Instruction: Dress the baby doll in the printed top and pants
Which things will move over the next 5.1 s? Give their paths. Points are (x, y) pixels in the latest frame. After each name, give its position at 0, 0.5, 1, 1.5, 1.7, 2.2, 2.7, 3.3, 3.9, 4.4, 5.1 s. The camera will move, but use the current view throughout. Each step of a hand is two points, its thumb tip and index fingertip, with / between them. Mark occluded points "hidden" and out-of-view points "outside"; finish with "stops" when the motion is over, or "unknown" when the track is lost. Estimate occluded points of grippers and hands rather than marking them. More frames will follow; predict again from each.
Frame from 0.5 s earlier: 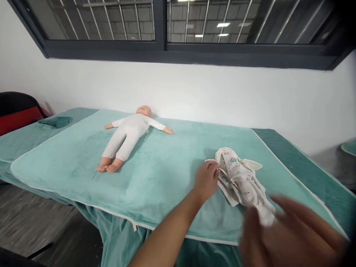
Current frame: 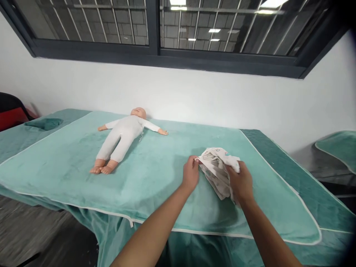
white printed baby top: (212, 169) (178, 161) (177, 163) (179, 164) (181, 165) (173, 169) (169, 170) (181, 182) (189, 173) (179, 177) (181, 156)
white printed baby pants: (229, 165) (266, 158) (237, 175) (245, 184) (230, 175) (256, 196) stops
left hand: (197, 159)/(200, 161) (146, 136)/(148, 136) (171, 164)/(174, 156) (170, 155)/(176, 152) (176, 148)/(181, 148) (177, 141)/(179, 142) (145, 138)/(151, 135) (161, 168)/(167, 167) (157, 148)/(159, 146) (170, 163)/(173, 159) (172, 139)/(169, 136)
right hand: (227, 164)/(229, 162) (281, 146)/(275, 142) (217, 174)/(219, 165) (238, 182)/(239, 178) (227, 176)/(228, 172) (195, 170)/(199, 151) (193, 142)/(188, 139) (214, 170)/(210, 167) (236, 161)/(233, 153) (187, 165)/(188, 159) (191, 145)/(195, 137)

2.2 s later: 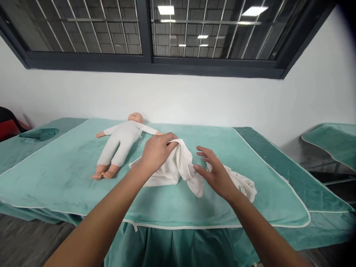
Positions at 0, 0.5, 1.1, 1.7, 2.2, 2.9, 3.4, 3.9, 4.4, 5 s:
white printed baby top: (174, 166) (170, 168) (181, 180) (189, 169) (180, 176) (180, 156) stops
left hand: (175, 141)/(178, 142) (146, 140)/(151, 137) (162, 168)/(167, 167) (158, 148)/(159, 147) (170, 164)/(173, 160) (171, 141)/(167, 138) (172, 142)/(167, 141) (171, 142)/(167, 144) (170, 143)/(167, 145) (179, 147)/(183, 141)
right hand: (194, 166)/(196, 149) (190, 141)/(186, 139) (212, 167)/(208, 164) (230, 155)/(226, 148) (186, 165)/(186, 159) (189, 146)/(192, 138) (187, 143)/(192, 136) (186, 143)/(191, 135) (186, 142)/(191, 137) (185, 143)/(184, 142)

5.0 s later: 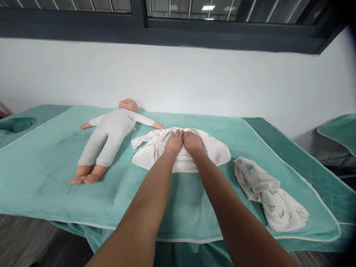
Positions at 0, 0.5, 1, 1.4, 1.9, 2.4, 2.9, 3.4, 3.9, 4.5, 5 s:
left hand: (181, 141)/(185, 134) (181, 138)/(180, 133) (178, 146)/(173, 139) (167, 157)/(160, 146) (167, 160)/(164, 148) (163, 154)/(154, 144) (158, 165)/(146, 158) stops
right hand: (187, 137)/(186, 135) (185, 136)/(187, 130) (185, 142)/(190, 135) (186, 151)/(191, 142) (215, 178)/(210, 170) (214, 166)/(212, 168) (213, 167)/(218, 173) (204, 153)/(201, 149) (216, 133)/(215, 138) (229, 136)/(231, 142) (231, 137)/(233, 141)

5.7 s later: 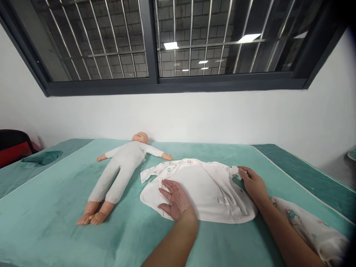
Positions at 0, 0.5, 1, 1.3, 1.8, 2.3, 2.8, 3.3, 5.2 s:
white printed baby top: (199, 189) (199, 189) (201, 189) (199, 192) (199, 192) (195, 190) (198, 188) (196, 187) (170, 186)
left hand: (168, 200)/(159, 191) (167, 202)/(160, 190) (171, 193)/(155, 189) (172, 192)/(160, 181) (179, 193)/(181, 184) (153, 194)/(146, 187) (176, 204)/(179, 194) (157, 198)/(158, 195) (114, 173)/(112, 166)
right hand: (241, 169)/(238, 168) (247, 173)/(244, 168) (232, 175)/(236, 171) (231, 170)/(234, 168) (179, 180)/(183, 170) (174, 172)/(180, 164) (183, 164)/(183, 162) (176, 164)/(175, 162) (138, 145)/(142, 147)

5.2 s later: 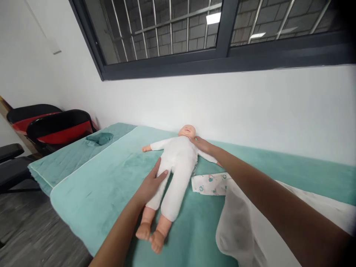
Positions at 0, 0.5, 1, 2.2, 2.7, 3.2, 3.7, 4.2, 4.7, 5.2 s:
baby doll: (178, 157) (193, 159) outside (352, 239) outside (350, 240) (336, 233) (329, 218) (326, 219) (318, 216)
white printed baby top: (267, 222) (267, 222) (267, 222) (302, 252) (280, 239) (274, 236) (261, 227) (262, 227) (266, 232) (274, 241)
left hand: (167, 170)/(161, 158) (182, 166)/(181, 155) outside/(274, 192) (281, 216)/(279, 208) (248, 185)/(241, 180) (239, 185)/(230, 181) (264, 199)/(263, 200) (243, 184)/(236, 181) (242, 185)/(239, 185) (249, 180)/(248, 184)
right hand: (188, 138)/(190, 139) (199, 134)/(196, 137) (308, 159)/(282, 155) (257, 178)/(251, 171) (270, 186)/(260, 177) (260, 188)/(254, 177) (255, 183)/(254, 178) outside outside outside/(346, 187)

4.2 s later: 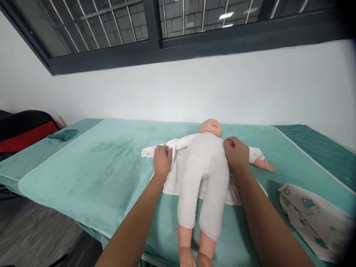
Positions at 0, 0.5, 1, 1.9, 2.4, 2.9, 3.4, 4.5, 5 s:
baby doll: (206, 156) (208, 157) (201, 155) (192, 157) (191, 157) (191, 154) (191, 156) (186, 156) (181, 157)
white printed baby top: (177, 171) (177, 172) (173, 173) (172, 168) (180, 168) (180, 164) (217, 180) (219, 177) (221, 172)
left hand: (171, 150)/(169, 149) (169, 150)/(170, 151) (170, 145)/(171, 148) (174, 139)/(176, 144) (186, 142)/(181, 140) (187, 132)/(188, 131) (208, 143)/(210, 138) (206, 138)/(214, 136) (204, 146)/(206, 140)
right hand: (228, 142)/(226, 143) (227, 146)/(229, 150) (213, 144)/(219, 138) (203, 151)/(206, 140) (202, 153)/(207, 140) (204, 152)/(211, 146) (205, 152)/(208, 154) (222, 156)/(230, 161) (256, 139)/(242, 147)

